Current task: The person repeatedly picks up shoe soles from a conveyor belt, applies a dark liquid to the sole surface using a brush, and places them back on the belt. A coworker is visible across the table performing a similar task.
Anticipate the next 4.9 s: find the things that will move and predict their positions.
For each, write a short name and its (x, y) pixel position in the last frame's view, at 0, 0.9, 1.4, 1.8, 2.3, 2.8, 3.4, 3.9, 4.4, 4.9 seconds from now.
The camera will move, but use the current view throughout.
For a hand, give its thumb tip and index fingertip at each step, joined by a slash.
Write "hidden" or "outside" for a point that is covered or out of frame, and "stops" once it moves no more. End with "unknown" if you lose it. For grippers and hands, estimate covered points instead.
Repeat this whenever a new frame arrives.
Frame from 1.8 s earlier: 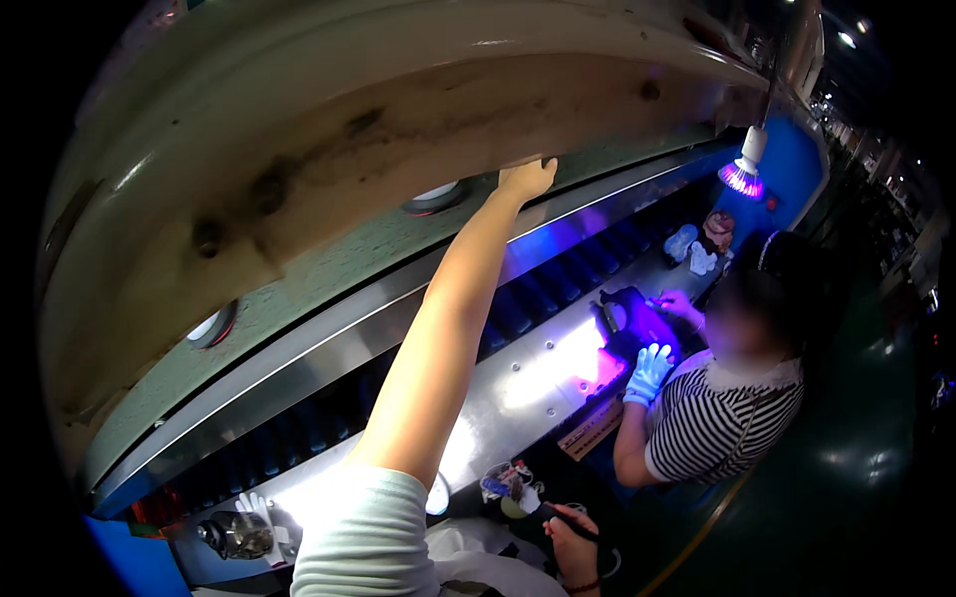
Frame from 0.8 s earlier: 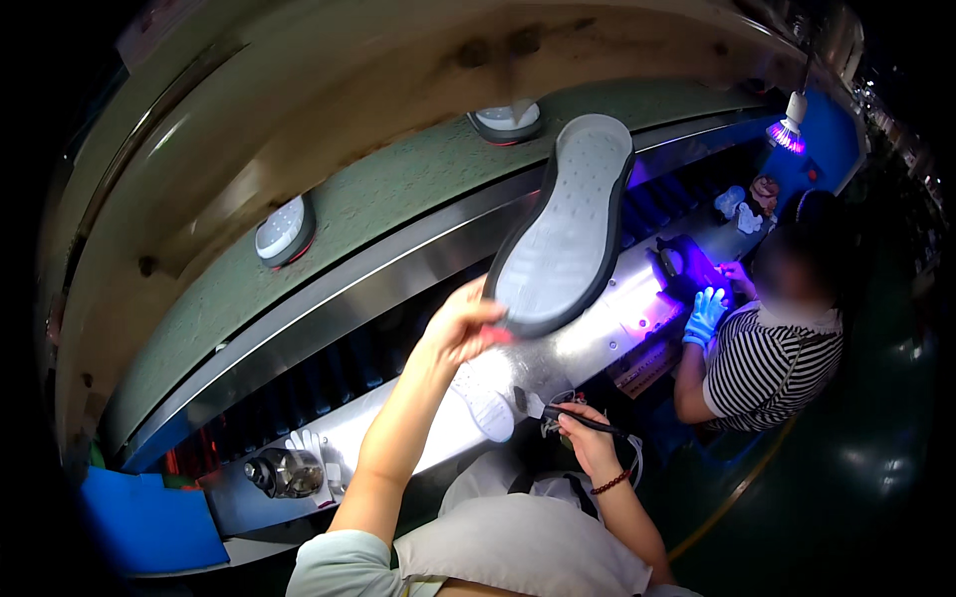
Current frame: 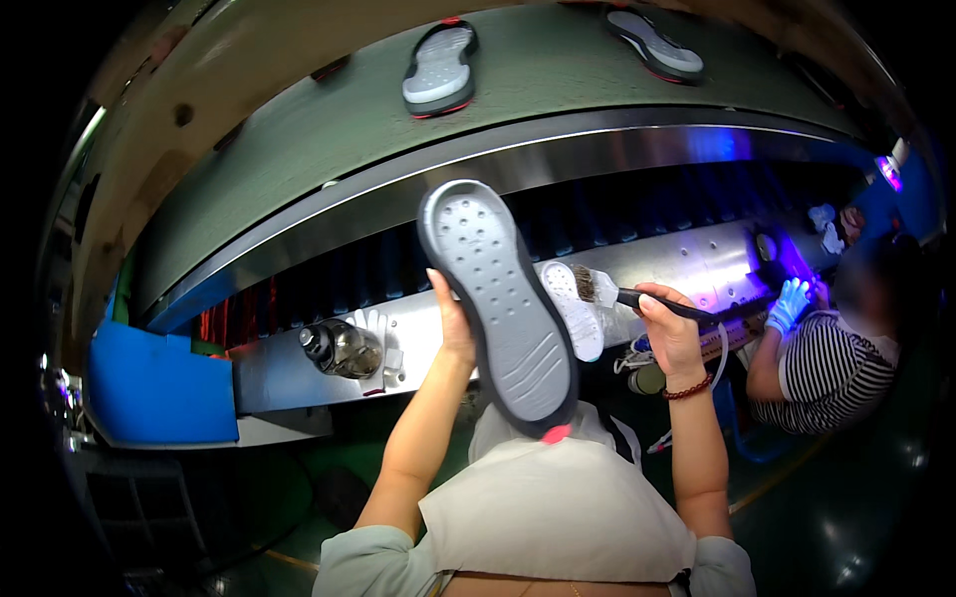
gray shoe sole with black rim and red tip: (499, 306) (509, 314) (508, 309) (470, 280) (468, 270) (517, 239) (530, 237) (557, 237) (597, 315) (573, 331)
black-handled glue brush with hose: (635, 298) (585, 336) (579, 319) (579, 381) (605, 380) (586, 378) (584, 387) (583, 393) (614, 390) (642, 383)
left hand: (429, 270)/(502, 252) (432, 280)/(496, 251) (419, 279)/(510, 237) (374, 275)/(459, 206) (362, 267)/(426, 206) (420, 343)/(520, 286) (436, 306)/(493, 271) (441, 281)/(506, 254) (533, 279)/(573, 302) (519, 294)/(548, 309)
right hand: (643, 302)/(637, 285) (575, 343)/(565, 327) (568, 338)/(557, 320) (576, 388)/(564, 373) (598, 397)/(590, 384) (596, 388)/(590, 370) (581, 406)/(576, 388) (584, 409)/(574, 393) (603, 402)/(591, 389) (628, 394)/(614, 385)

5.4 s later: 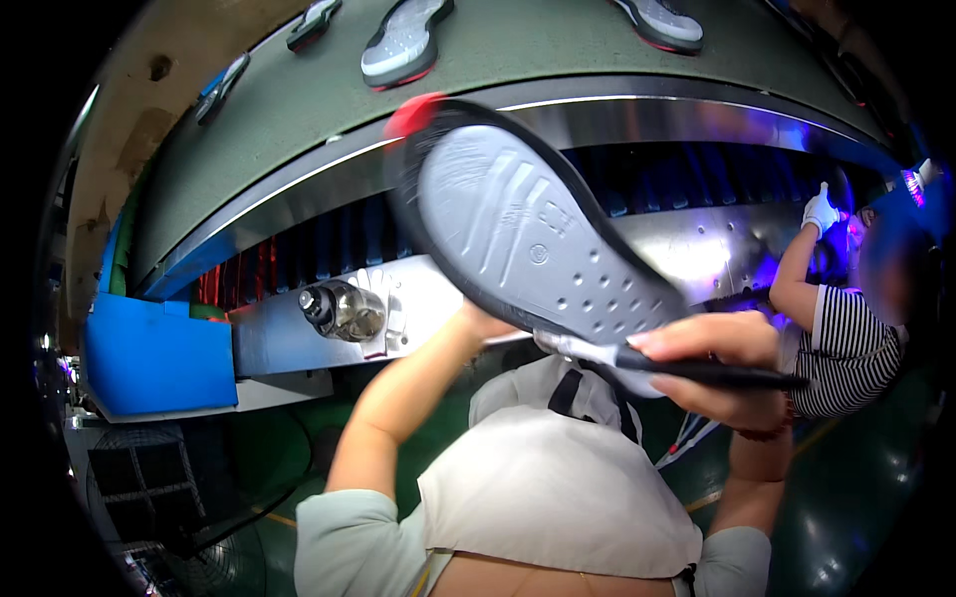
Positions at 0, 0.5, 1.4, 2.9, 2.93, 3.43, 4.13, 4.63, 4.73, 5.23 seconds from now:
gray shoe sole with black rim and red tip: (538, 246) (591, 286) (573, 220) (557, 157) (553, 149) (570, 136) (626, 250) (597, 282) (599, 279) (576, 278)
black-handled glue brush with hose: (657, 363) (626, 259) (626, 302) (635, 321) (635, 307) (636, 314) (656, 308) (671, 325) (672, 314) (700, 304)
left hand: (500, 231)/(569, 243) (522, 234)/(602, 251) (466, 192)/(577, 169) (486, 179)/(554, 162) (485, 171)/(552, 155) (483, 201)/(541, 182) (556, 230)/(593, 244) (547, 234)/(580, 263) (546, 235)/(570, 263) (487, 252)/(512, 258)
right hand: (661, 370)/(652, 342) (616, 270)/(616, 251) (633, 323)/(622, 302) (636, 317)/(628, 298) (636, 316)/(628, 298) (636, 338)/(626, 307) (649, 330)/(633, 314) (669, 348)/(653, 333) (667, 333)/(652, 319) (687, 323)/(680, 304)

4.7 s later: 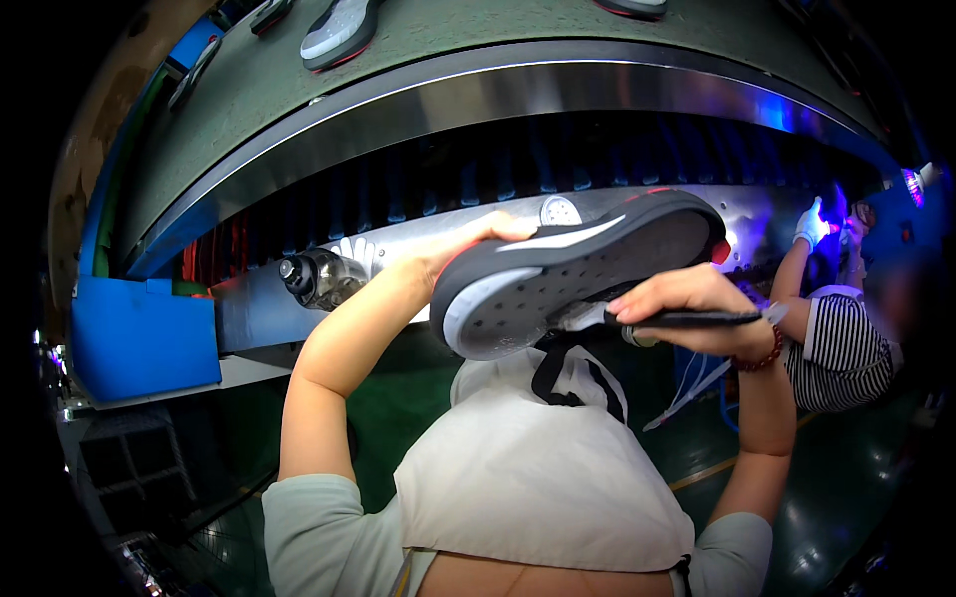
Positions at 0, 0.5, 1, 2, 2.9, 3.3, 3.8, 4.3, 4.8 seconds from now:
gray shoe sole with black rim and red tip: (580, 273) (557, 267) (544, 260) (571, 254) (479, 266) (476, 266) (634, 150) (763, 17) (763, 17)
black-handled glue brush with hose: (650, 316) (679, 307) (668, 337) (687, 239) (647, 306) (635, 292) (625, 315) (661, 285) (665, 274)
left hand: (529, 226)/(551, 251) (467, 236)/(493, 240) (451, 234)/(481, 240) (521, 223)/(567, 230) (441, 279)/(479, 272) (417, 292)/(460, 291) (471, 138)/(532, 158) (720, 9)/(731, 41) (788, 62)/outside
right hand: (643, 334)/(629, 320) (664, 325)/(658, 306) (666, 350)/(660, 334) (666, 232)/(667, 222) (645, 302)/(644, 294) (631, 288)/(631, 281) (621, 308)/(623, 301) (657, 279)/(653, 273) (664, 269)/(658, 266)

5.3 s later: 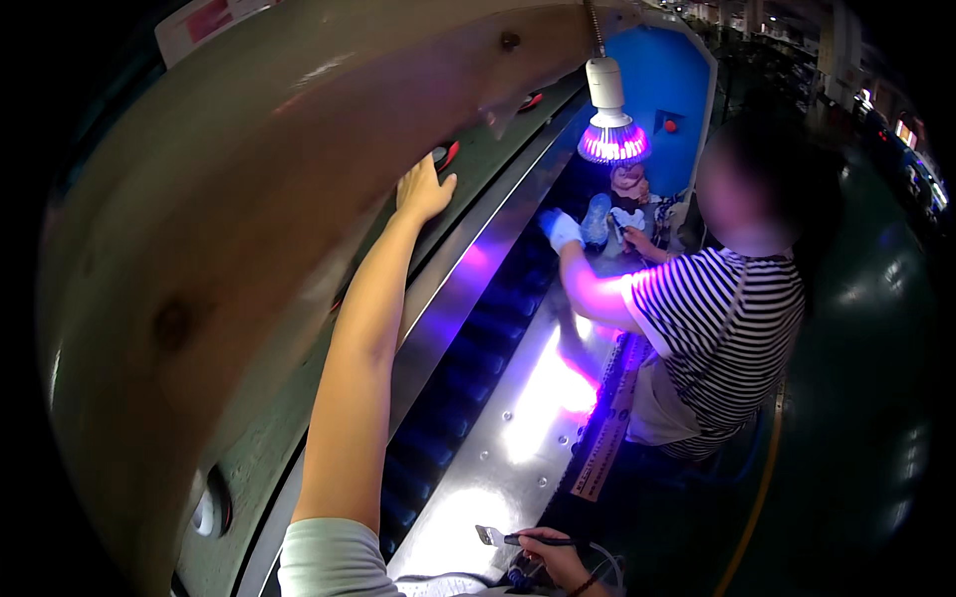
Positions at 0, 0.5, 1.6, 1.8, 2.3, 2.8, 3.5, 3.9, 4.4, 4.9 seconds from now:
gray shoe sole with black rim and red tip: (442, 155) (452, 204) outside outside outside outside outside outside outside outside
black-handled glue brush with hose: (527, 540) (530, 537) (523, 584) (490, 587) outside outside outside outside outside outside
left hand: (455, 178)/(425, 141) (473, 229)/(452, 227) outside outside outside outside outside outside outside unknown
right hand: (520, 559)/(516, 554) (522, 538)/(519, 536) (495, 590)/(489, 582) (490, 590)/(489, 580) outside outside outside outside outside outside

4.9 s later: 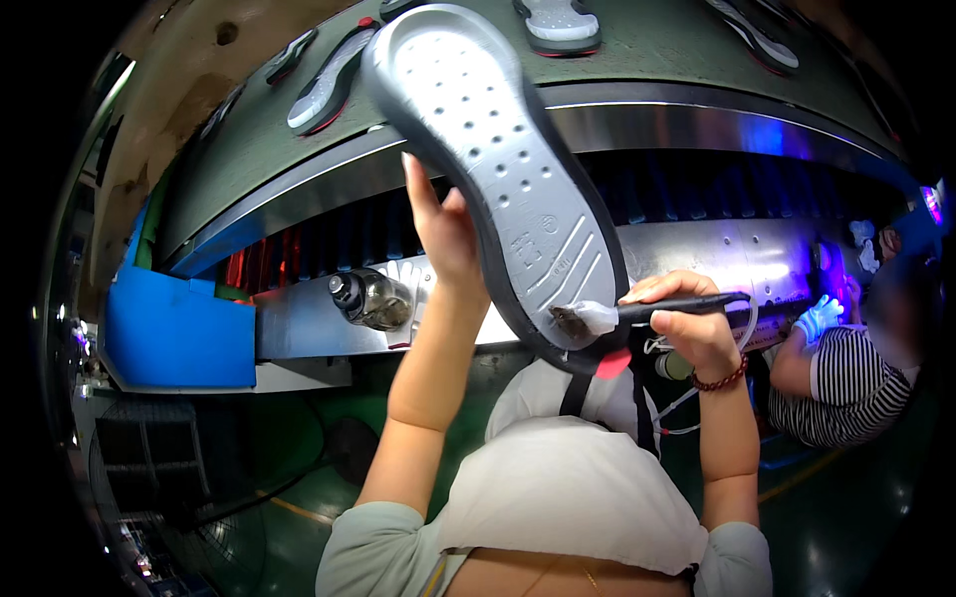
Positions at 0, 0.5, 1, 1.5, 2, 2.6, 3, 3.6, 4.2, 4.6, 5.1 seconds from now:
gray shoe sole with black rim and red tip: (505, 187) (534, 170) (545, 175) (571, 176) (581, 177) (605, 207) (602, 279) (581, 295) (577, 301) (562, 306) (585, 306)
black-handled glue brush with hose: (642, 312) (610, 310) (617, 309) (592, 351) (608, 320) (617, 298) (641, 338) (664, 343) (640, 261) (610, 403) (642, 344)
left hand: (386, 183)/(487, 138) (450, 246)/(517, 208) (480, 250)/(543, 223) (471, 232)/(525, 213) (482, 209)/(528, 196) (511, 193)/(559, 192) (537, 239)/(575, 249) (501, 260)/(542, 263) (511, 265)/(598, 266) (505, 270)/(575, 265) (513, 276)/(592, 267)
right hand: (653, 322)/(645, 301) (612, 328)/(606, 307) (616, 319)/(615, 302) (593, 358)/(587, 340) (611, 327)/(600, 306) (620, 316)/(608, 292) (628, 355)/(615, 345) (657, 358)/(645, 345) (629, 262)/(626, 249) (595, 402)/(592, 392) (629, 354)/(623, 337)

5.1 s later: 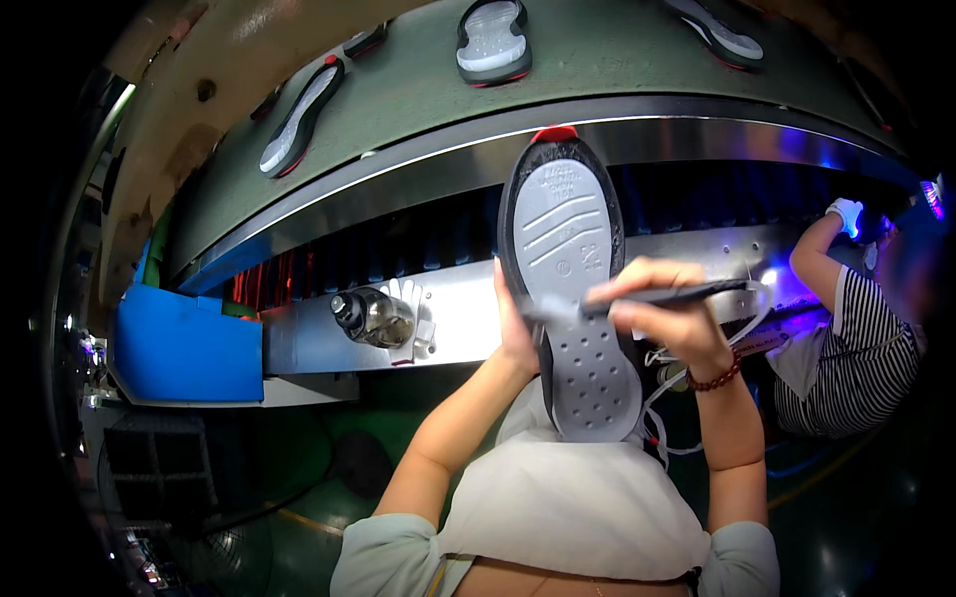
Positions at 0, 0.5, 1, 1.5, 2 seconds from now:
gray shoe sole with black rim and red tip: (571, 284) (505, 227) (468, 207) (470, 194) (553, 181)
black-handled glue brush with hose: (627, 301) (617, 327) (624, 312) (643, 327) (620, 367)
left hand: (490, 258)/(573, 242) (417, 233)/(520, 177) (375, 219)/(463, 147) (371, 206)/(464, 144) (470, 263)/(519, 238)
right hand: (614, 315)/(604, 297) (602, 342)/(592, 323) (616, 332)/(610, 314) (636, 340)/(626, 318) (618, 390)/(602, 373)

